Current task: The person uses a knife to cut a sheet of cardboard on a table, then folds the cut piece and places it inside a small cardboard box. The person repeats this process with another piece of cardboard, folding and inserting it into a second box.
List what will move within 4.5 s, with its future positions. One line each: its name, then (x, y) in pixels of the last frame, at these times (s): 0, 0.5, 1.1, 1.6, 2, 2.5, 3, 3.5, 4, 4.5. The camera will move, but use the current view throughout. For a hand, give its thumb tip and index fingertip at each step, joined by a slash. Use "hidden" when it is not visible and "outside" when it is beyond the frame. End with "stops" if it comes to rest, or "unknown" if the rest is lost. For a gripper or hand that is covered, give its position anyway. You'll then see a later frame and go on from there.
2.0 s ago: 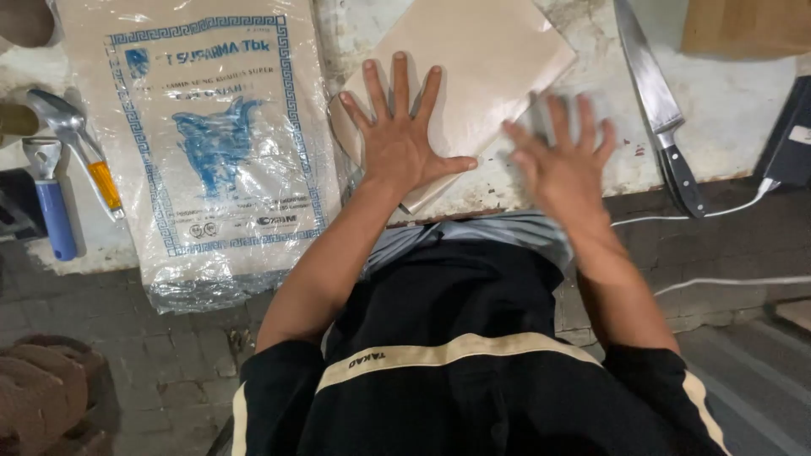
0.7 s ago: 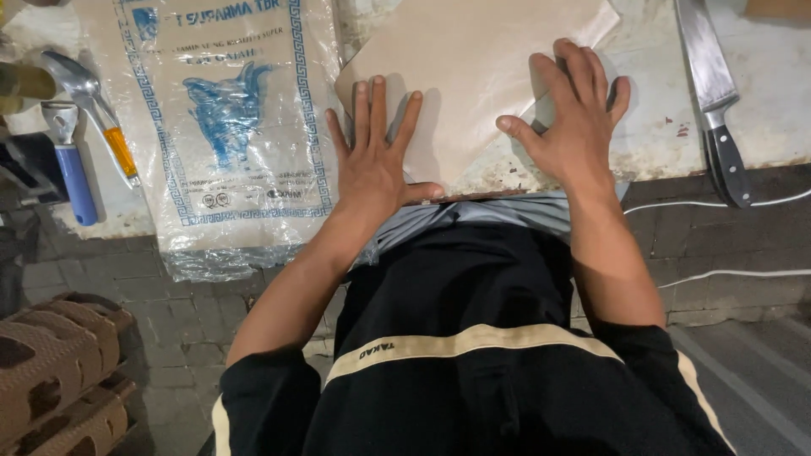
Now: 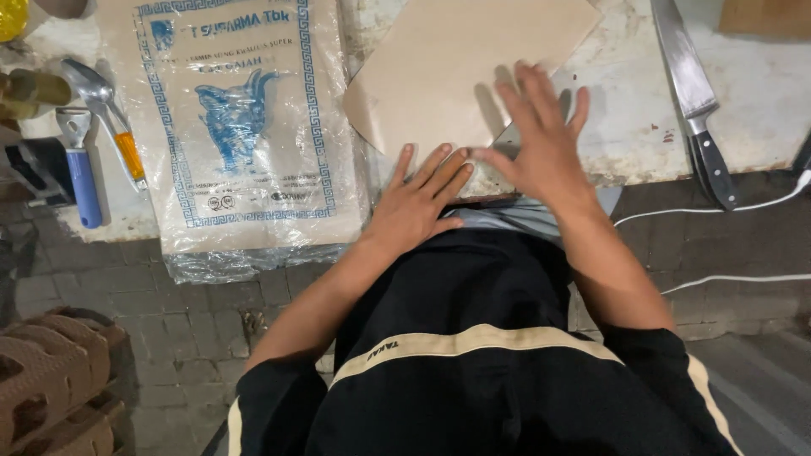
tan glossy paper sheet: (466, 79) (464, 76) (457, 60) (456, 43) (451, 60) (469, 52) (480, 69) (473, 63) (475, 57) (489, 63)
chef's knife with black handle: (693, 96) (693, 96) (693, 96) (701, 95) (662, 131) (567, 223) (549, 198) (530, 172) (557, 165) (558, 192)
left hand: (462, 223)/(471, 166) (452, 212)/(471, 168) (450, 214)/(474, 170) (486, 162)/(497, 107) (403, 144)/(408, 113) (460, 119)/(454, 117) (481, 213)/(484, 159) (554, 156)/(557, 90) (553, 156)/(560, 87) (551, 180)/(565, 116)
right hand: (472, 155)/(497, 81) (526, 91)/outside (630, 8)/outside (678, 174)/(726, 147) (648, 206)/(668, 169) (567, 286)/(583, 258) (560, 269)/(570, 242) (529, 252)/(536, 216) (546, 238)/(561, 206) (556, 269)/(568, 237)

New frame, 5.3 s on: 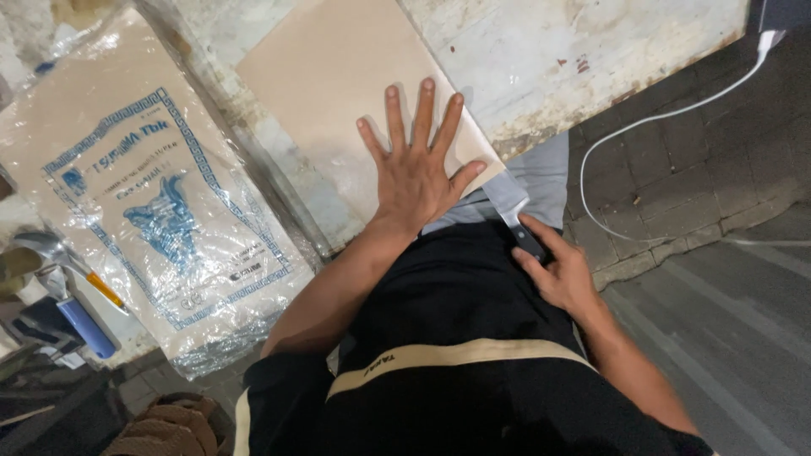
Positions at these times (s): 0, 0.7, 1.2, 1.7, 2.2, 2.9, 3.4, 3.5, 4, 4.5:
tan glossy paper sheet: (370, 104) (372, 102) (379, 106) (381, 109) (382, 108) (387, 129) (387, 132) (385, 133) (388, 131) (395, 148)
left hand: (488, 164)/(458, 97) (486, 167)/(462, 99) (492, 179)/(473, 109) (493, 161)/(460, 90) (493, 162)/(461, 89) (486, 188)/(462, 121) (463, 150)/(434, 83) (463, 150)/(434, 84) (468, 151)/(437, 84) (459, 132)/(427, 65)
right hand: (519, 254)/(521, 219) (524, 254)/(529, 222) (510, 251)/(517, 216) (507, 251)/(512, 215) (510, 247)/(517, 214) (520, 272)/(526, 238) (505, 253)/(512, 219) (503, 255)/(511, 221) (508, 254)/(516, 220) (509, 261)/(516, 224)

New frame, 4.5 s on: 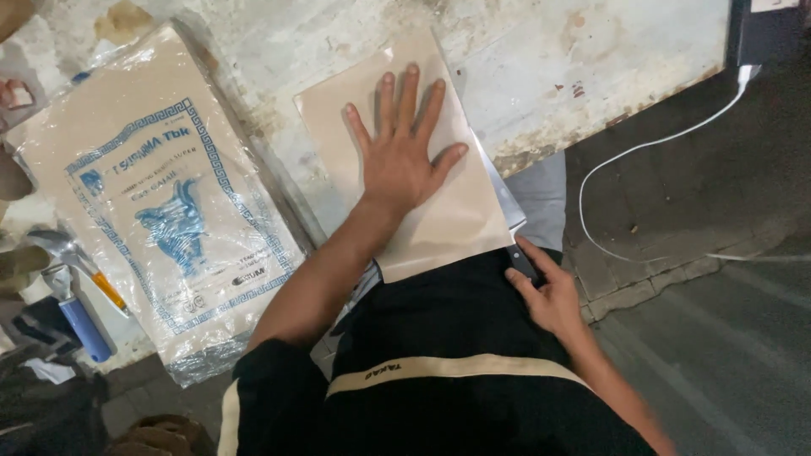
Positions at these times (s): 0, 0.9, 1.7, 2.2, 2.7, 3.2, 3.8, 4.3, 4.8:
tan glossy paper sheet: (405, 158) (406, 159) (410, 161) (409, 167) (410, 169) (411, 171) (408, 175) (397, 165) (403, 170)
tan glossy paper piece: hidden hidden hidden hidden hidden hidden hidden (455, 113) (472, 128)
chef's knife with black handle: (504, 200) (497, 177) (494, 168) (495, 164) (495, 162) (495, 150) (545, 147) (534, 76) (528, 50)
left hand: (466, 146)/(439, 83) (464, 142)/(440, 80) (476, 132)/(446, 58) (478, 141)/(454, 67) (482, 149)/(462, 73) (483, 152)/(463, 77) (479, 158)/(451, 77) (417, 97)/(384, 26) (403, 129)/(379, 45)
right hand: (512, 272)/(518, 238) (502, 252)/(509, 219) (500, 244)/(503, 208) (499, 242)/(511, 210) (498, 242)/(510, 211) (496, 230)/(509, 199) (541, 232)/(558, 197) (556, 157)/(562, 121) (566, 120)/(563, 92)

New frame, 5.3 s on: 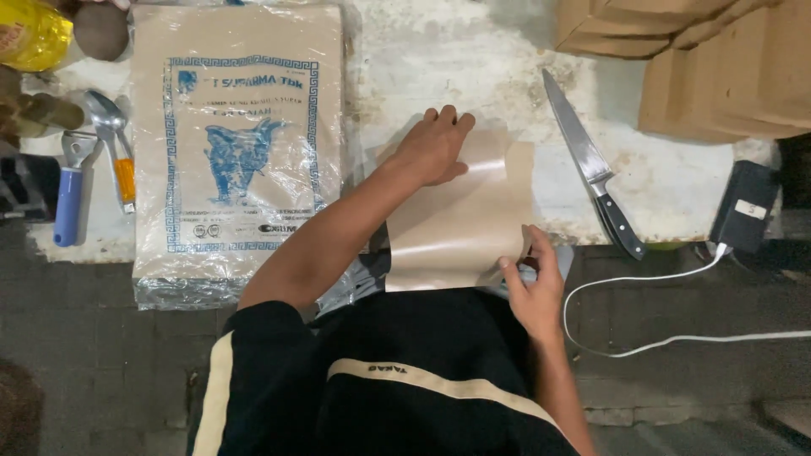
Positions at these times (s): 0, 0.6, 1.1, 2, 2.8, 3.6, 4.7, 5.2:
tan glossy paper sheet: (454, 203) (389, 14) (418, 55) (469, 130) (458, 133) (444, 147) (431, 165) (432, 165)
tan glossy paper piece: (517, 187) (390, 20) hidden hidden hidden (311, 46) stops
left hand: (459, 166)/(467, 123) outside unknown
right hand: (505, 261)/(535, 228) (514, 256)/(536, 224) (501, 265)/(507, 238) (519, 212)/(509, 205) (514, 176)/(537, 155) (511, 173)/(543, 147) (493, 194)/(517, 174) (492, 190)/(514, 174)

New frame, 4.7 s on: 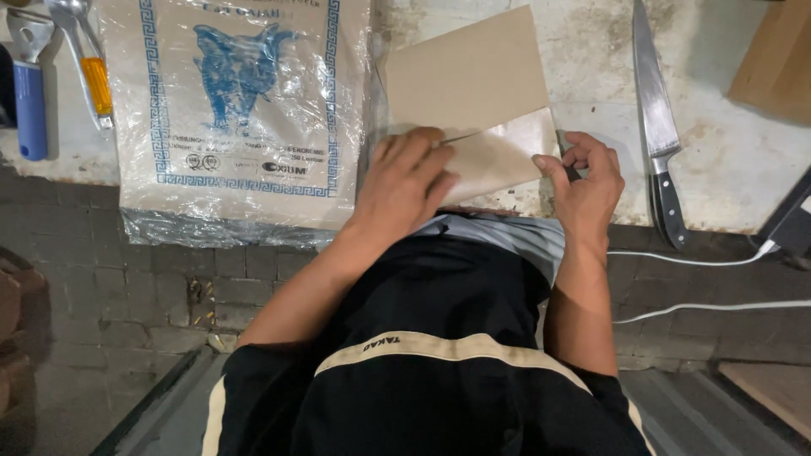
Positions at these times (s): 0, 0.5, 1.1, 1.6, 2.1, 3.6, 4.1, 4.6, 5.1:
left hand: (454, 173)/(452, 152) (449, 170)/(449, 147) (442, 169)/(447, 142) (438, 165)/(448, 131) (439, 157)/(452, 129) (447, 200)/(451, 130) (444, 204)/(446, 130) stops
right hand: (537, 157)/(570, 136) (536, 151)/(567, 135) (538, 147)/(571, 140) (545, 140)/(577, 138) (543, 153)/(566, 140) (459, 185)/(506, 140) (534, 159)/(633, 108) (515, 171)/(555, 142) (520, 165)/(560, 140)

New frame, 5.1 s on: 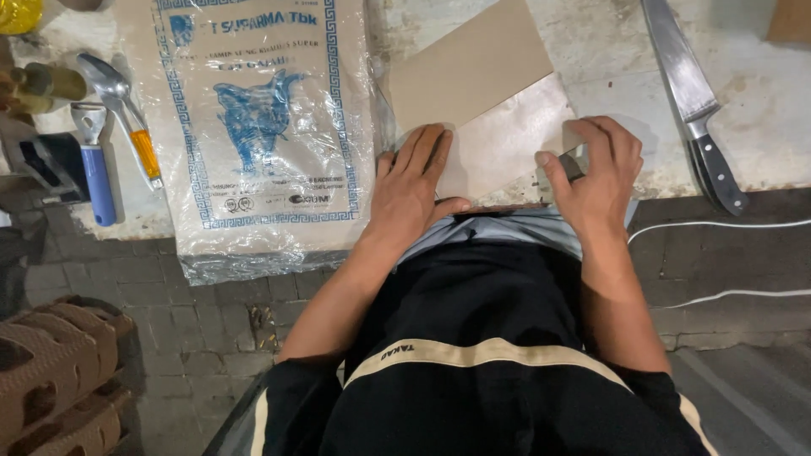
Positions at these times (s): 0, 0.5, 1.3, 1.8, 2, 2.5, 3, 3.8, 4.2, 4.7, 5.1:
tan glossy paper sheet: (484, 108) (484, 105) (478, 111) (476, 114) (486, 127) (508, 157) (529, 165) (526, 136) (517, 138) stops
left hand: (471, 207)/(449, 133) (468, 204)/(445, 133) (467, 204)/(444, 134) (474, 211)/(462, 139) (469, 238)/(466, 183) (456, 224)/(460, 218) (448, 195)/(464, 179) (455, 169)/(438, 166) (453, 159)/(438, 137) (457, 155)/(448, 132) (476, 151)/(494, 128)
right hand: (537, 155)/(574, 122) (513, 163)/(597, 93) (504, 171)/(570, 86) (511, 197)/(546, 118) (522, 215)/(539, 156) (567, 207)/(565, 186) (574, 190)/(577, 179) (582, 169)/(604, 179) (574, 166)/(597, 177) (575, 162)/(598, 177) (575, 159)/(603, 163)

